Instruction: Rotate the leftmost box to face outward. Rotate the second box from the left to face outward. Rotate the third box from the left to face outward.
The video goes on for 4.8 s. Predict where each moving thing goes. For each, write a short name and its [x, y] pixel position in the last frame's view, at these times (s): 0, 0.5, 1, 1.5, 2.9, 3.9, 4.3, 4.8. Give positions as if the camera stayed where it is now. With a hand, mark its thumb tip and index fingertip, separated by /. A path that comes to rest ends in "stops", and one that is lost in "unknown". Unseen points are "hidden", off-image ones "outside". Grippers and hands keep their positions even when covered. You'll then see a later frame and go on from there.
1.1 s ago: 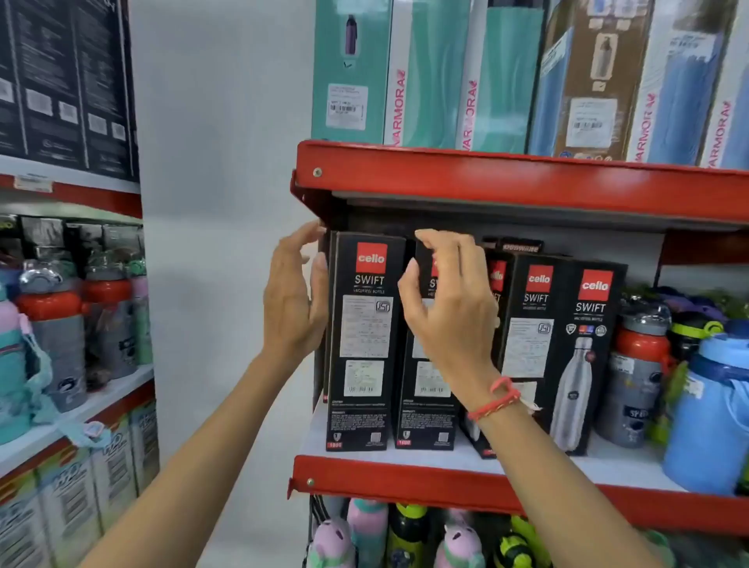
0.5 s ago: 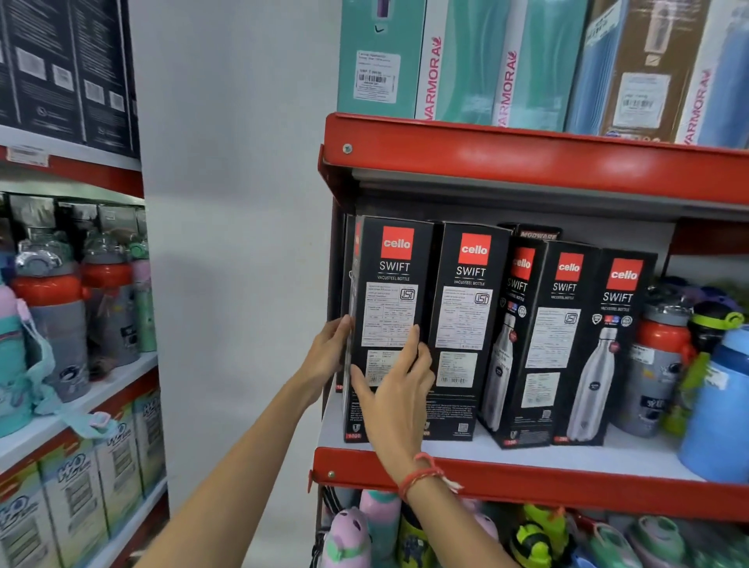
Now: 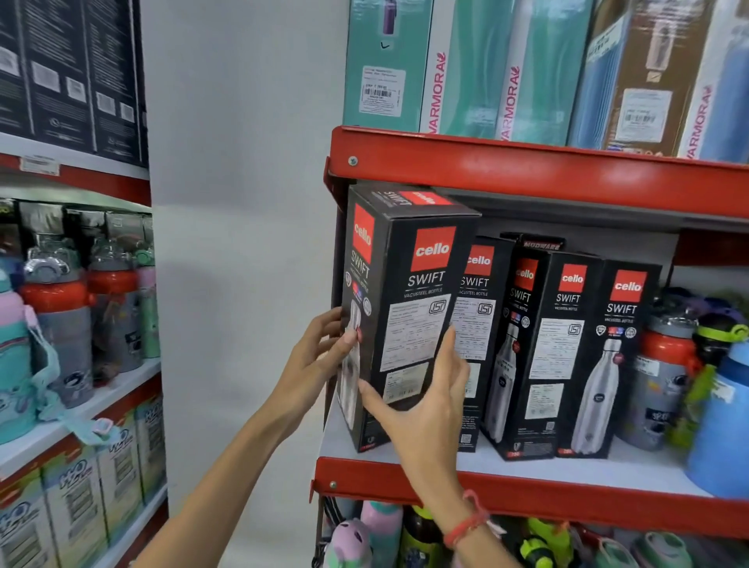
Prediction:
black Cello Swift bottle box: [398, 319] [367, 328] [376, 339] stops
black Cello Swift bottle box: [477, 340] [477, 340] [477, 340] [476, 342] [470, 343] [461, 343] stops
black Cello Swift bottle box: [543, 354] [543, 354] [543, 354] [543, 354] [543, 354] [588, 331] [592, 362] [557, 347]
left hand: [354, 332]/[348, 306] [362, 348]/[337, 298] [368, 348]/[345, 305] [400, 345]/[386, 310] [446, 343]/[426, 292] [581, 375]/[548, 303] [617, 383]/[573, 303] [560, 353]/[522, 302]
right hand: [358, 384]/[451, 326] [377, 363]/[406, 293] [389, 354]/[411, 311] [427, 347]/[510, 315] [473, 345]/[490, 299] [612, 385]/[653, 307] [638, 378]/[617, 309] [582, 356]/[583, 309]

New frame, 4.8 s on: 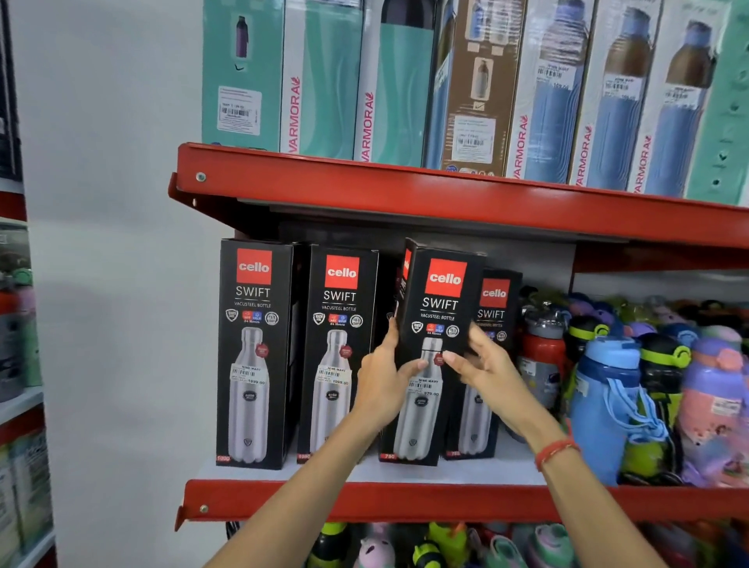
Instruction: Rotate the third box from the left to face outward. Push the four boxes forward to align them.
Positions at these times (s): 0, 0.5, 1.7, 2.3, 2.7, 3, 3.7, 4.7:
black Cello Swift bottle box: [429, 353] [413, 360] [412, 360] [412, 360] [412, 360] [412, 360] [418, 367] [421, 369]
left hand: [424, 358]/[395, 310] [401, 359]/[382, 315] [208, 422]/[203, 382] [339, 422]/[300, 393] [316, 453]/[297, 417] [321, 450]/[304, 412] [414, 443]/[384, 420] [484, 434]/[452, 405]
right hand: [445, 360]/[450, 315] [429, 360]/[440, 319] [248, 430]/[290, 384] [353, 407]/[371, 381] [360, 435]/[375, 399] [377, 432]/[380, 399] [438, 428]/[443, 396] [498, 408]/[505, 383]

